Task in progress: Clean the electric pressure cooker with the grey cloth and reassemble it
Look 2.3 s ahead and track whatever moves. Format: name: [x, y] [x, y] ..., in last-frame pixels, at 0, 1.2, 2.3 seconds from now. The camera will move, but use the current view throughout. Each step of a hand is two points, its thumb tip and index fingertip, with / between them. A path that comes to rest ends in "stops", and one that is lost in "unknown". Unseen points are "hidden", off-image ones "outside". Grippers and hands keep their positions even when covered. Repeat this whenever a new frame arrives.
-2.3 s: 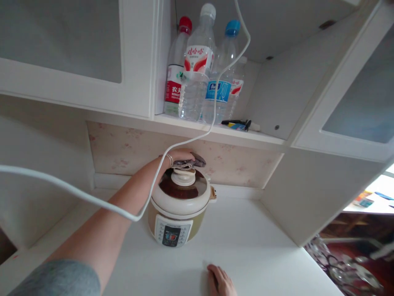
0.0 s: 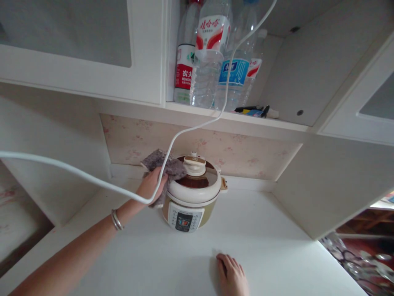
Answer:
grey cloth: [161, 169] [211, 184] [190, 183]
left hand: [168, 174]/[170, 168] [193, 170]/[199, 166] [127, 272]/[132, 273]
right hand: [220, 260]/[216, 259] [201, 186]/[206, 173] [181, 201]/[171, 193]

